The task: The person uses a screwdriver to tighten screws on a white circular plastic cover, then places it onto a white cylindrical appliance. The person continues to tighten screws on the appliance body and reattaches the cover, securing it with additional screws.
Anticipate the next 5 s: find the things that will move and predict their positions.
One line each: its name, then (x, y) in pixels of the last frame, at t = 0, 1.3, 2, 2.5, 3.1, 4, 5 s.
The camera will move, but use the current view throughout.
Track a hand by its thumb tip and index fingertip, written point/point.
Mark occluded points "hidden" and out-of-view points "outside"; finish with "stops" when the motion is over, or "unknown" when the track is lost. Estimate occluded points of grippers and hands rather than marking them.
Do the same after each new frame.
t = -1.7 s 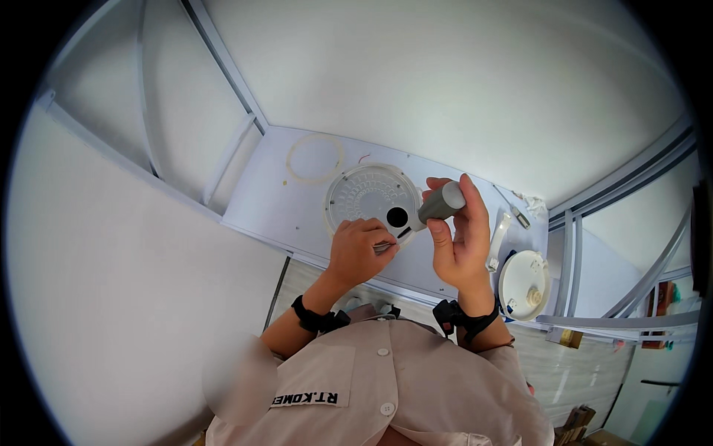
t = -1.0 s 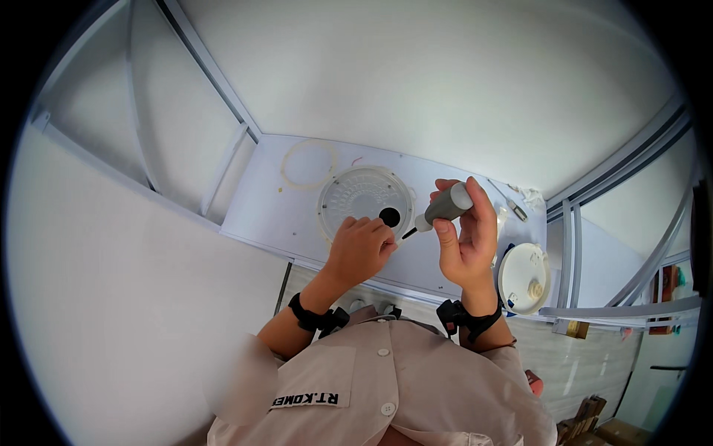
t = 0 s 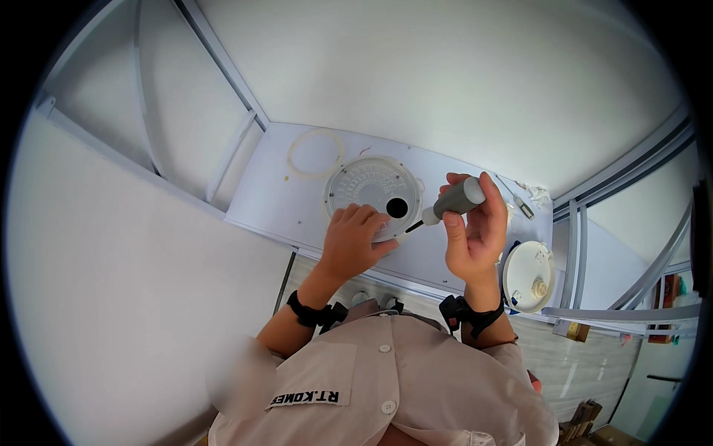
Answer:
large grey-handled screwdriver: (437, 212) (417, 214) (412, 215) (413, 211) (398, 210) (403, 214) (400, 209)
round metal plate with a hole: (373, 196) (364, 201) (355, 198) stops
white cylindrical rice cooker body: (373, 205) (363, 208) (355, 207) (354, 200) stops
white plastic lid frame ring: (373, 197) (364, 202) (355, 199) stops
left hand: (391, 243)/(385, 224) (362, 248)/(367, 241) (386, 244)/(385, 230) (391, 237)/(386, 230) stops
right hand: (441, 216)/(473, 170) (420, 218)/(448, 174) (417, 216)/(447, 175) (409, 216)/(440, 178) (394, 224)/(397, 185) (401, 222)/(409, 189) (394, 220)/(396, 186)

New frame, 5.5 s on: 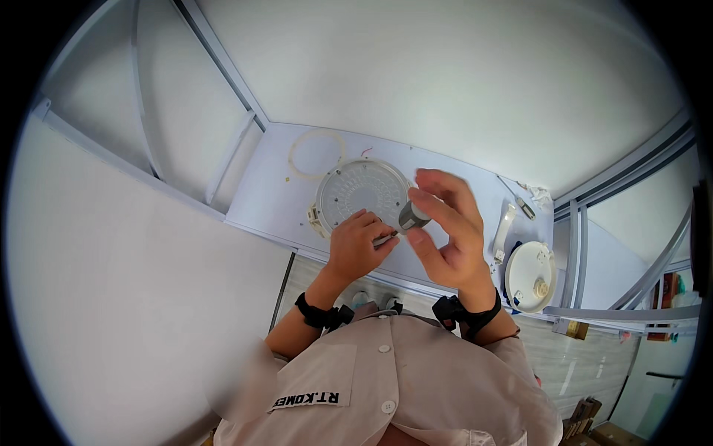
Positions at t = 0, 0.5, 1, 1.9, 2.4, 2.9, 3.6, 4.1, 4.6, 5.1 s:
large grey-handled screwdriver: (410, 219) (414, 219) (413, 213) (409, 214) (408, 210) (409, 206) (414, 202) stops
left hand: (392, 239)/(387, 235) (391, 238)/(388, 234) (389, 238)/(389, 233) (389, 238)/(389, 234) (390, 237)/(390, 233) (390, 238)/(389, 233) (390, 238)/(390, 233) (389, 238)/(389, 234) (391, 237)/(389, 233) (392, 236)/(392, 221)
right hand: (411, 224)/(411, 191) (413, 228)/(412, 194) (406, 231)/(412, 187) (401, 227)/(413, 176) (404, 218)/(413, 168) (416, 213)/(420, 160) (401, 216)/(427, 155) (402, 212)/(431, 150) (405, 208)/(437, 150) (407, 206)/(437, 151)

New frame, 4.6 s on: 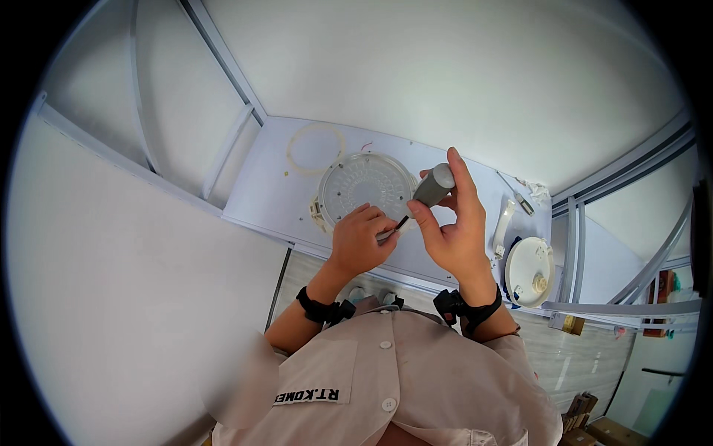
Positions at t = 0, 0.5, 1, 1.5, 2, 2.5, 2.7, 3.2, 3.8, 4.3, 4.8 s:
large grey-handled screwdriver: (423, 196) (424, 195) (424, 195) (431, 196) (431, 197) (474, 188) (470, 207) (476, 236) (489, 245) (454, 251) (465, 247)
left hand: (394, 233)/(392, 229) (395, 232)/(395, 217) (394, 227)/(394, 219) (392, 224)/(393, 221) (391, 223)/(391, 220) (392, 226)/(394, 213) (392, 228)/(392, 212) (415, 231)/(418, 219) (453, 244)/(455, 232) (436, 240)/(432, 227) (438, 251)/(443, 230)
right hand: (412, 203)/(445, 146) (413, 201)/(445, 146) (414, 198)/(448, 148) (423, 197)/(461, 149) (428, 197)/(473, 150) (479, 196)/(527, 189) (479, 210)/(517, 204) (481, 246)/(519, 236) (492, 255)/(523, 248) (455, 270)/(465, 265) (456, 267)/(465, 271)

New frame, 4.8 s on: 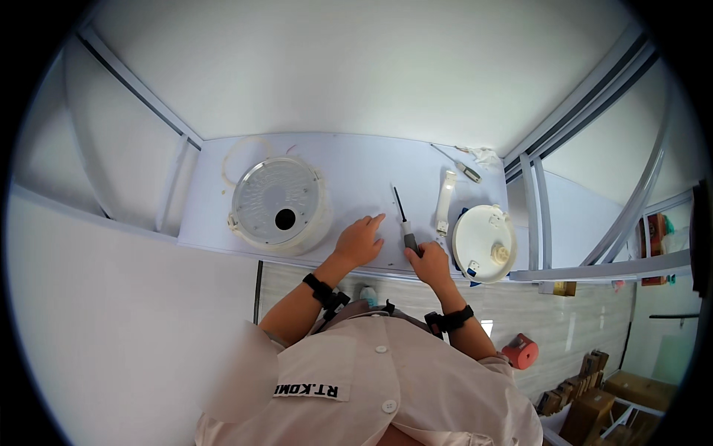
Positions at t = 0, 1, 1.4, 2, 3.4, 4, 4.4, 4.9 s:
large grey-handled screwdriver: (408, 231) (414, 215) stops
round metal plate with a hole: (277, 201) (277, 201) (277, 201) (279, 199) (403, 212) (381, 216) (369, 215) (365, 215)
left hand: (380, 240)/(382, 217) (317, 249)/(315, 229) (283, 247)/(245, 197) (282, 249)/(245, 188) (389, 261)/(375, 199) (376, 257)/(356, 207) (363, 255)/(344, 208) (361, 254)/(343, 215)
right hand: (404, 253)/(416, 255) (397, 226)/(415, 219) (326, 239)/(341, 195) (308, 243)/(324, 185) (415, 261)/(435, 224) (398, 255)/(411, 216) (387, 252)/(398, 215) (385, 248)/(393, 215)

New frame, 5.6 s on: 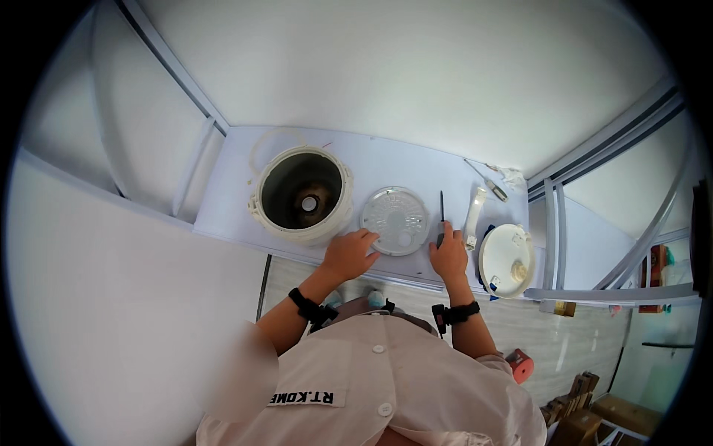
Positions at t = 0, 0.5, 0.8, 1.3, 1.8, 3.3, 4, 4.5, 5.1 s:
large grey-handled screwdriver: (442, 226) (438, 217) (395, 218) (343, 237) (344, 245) (343, 195) (281, 270) (265, 306) (332, 222)
white plastic lid frame ring: (301, 192) (301, 192) (301, 192) (301, 192) (299, 192) (305, 198) (252, 198) (229, 237) (297, 201)
left hand: (376, 255)/(375, 238) (376, 257)/(384, 245) (335, 239)/(338, 229) (291, 237)/(285, 218) (311, 245)/(293, 232) (278, 207)/(281, 191) (259, 221)/(260, 213) (271, 243)/(270, 240) (283, 235)/(288, 235)
right hand: (431, 246)/(446, 222) (433, 235)/(443, 216) (393, 238)/(405, 219) (352, 255)/(358, 234) (350, 263)/(361, 245) (344, 213)/(360, 201) (303, 259)/(302, 250) (298, 281)/(289, 283) (338, 230)/(347, 219)

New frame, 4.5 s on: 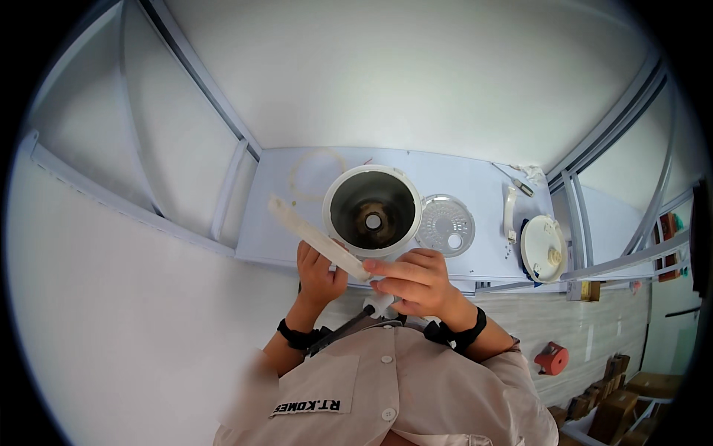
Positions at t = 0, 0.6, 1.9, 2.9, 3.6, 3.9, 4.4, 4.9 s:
large grey-handled screwdriver: (378, 304) (415, 222) (412, 216) (428, 244) (451, 280) (444, 308) (439, 317) (430, 288)
white plastic lid frame ring: (323, 242) (371, 208) (375, 207) (376, 203) (371, 196) stops
left hand: (342, 255)/(342, 251) (355, 245)/(360, 244) (371, 255)/(363, 233) (391, 258)/(382, 239) (401, 254)/(395, 240) (425, 291)/(426, 281) (425, 289)/(429, 291) (419, 264)/(421, 270)
right hand: (389, 282)/(386, 283) (411, 233)/(420, 222) (406, 227)/(411, 207) (418, 254)/(428, 240) (443, 292)/(455, 280) (441, 325)/(452, 306) (440, 337)/(451, 320) (432, 312)/(444, 299)

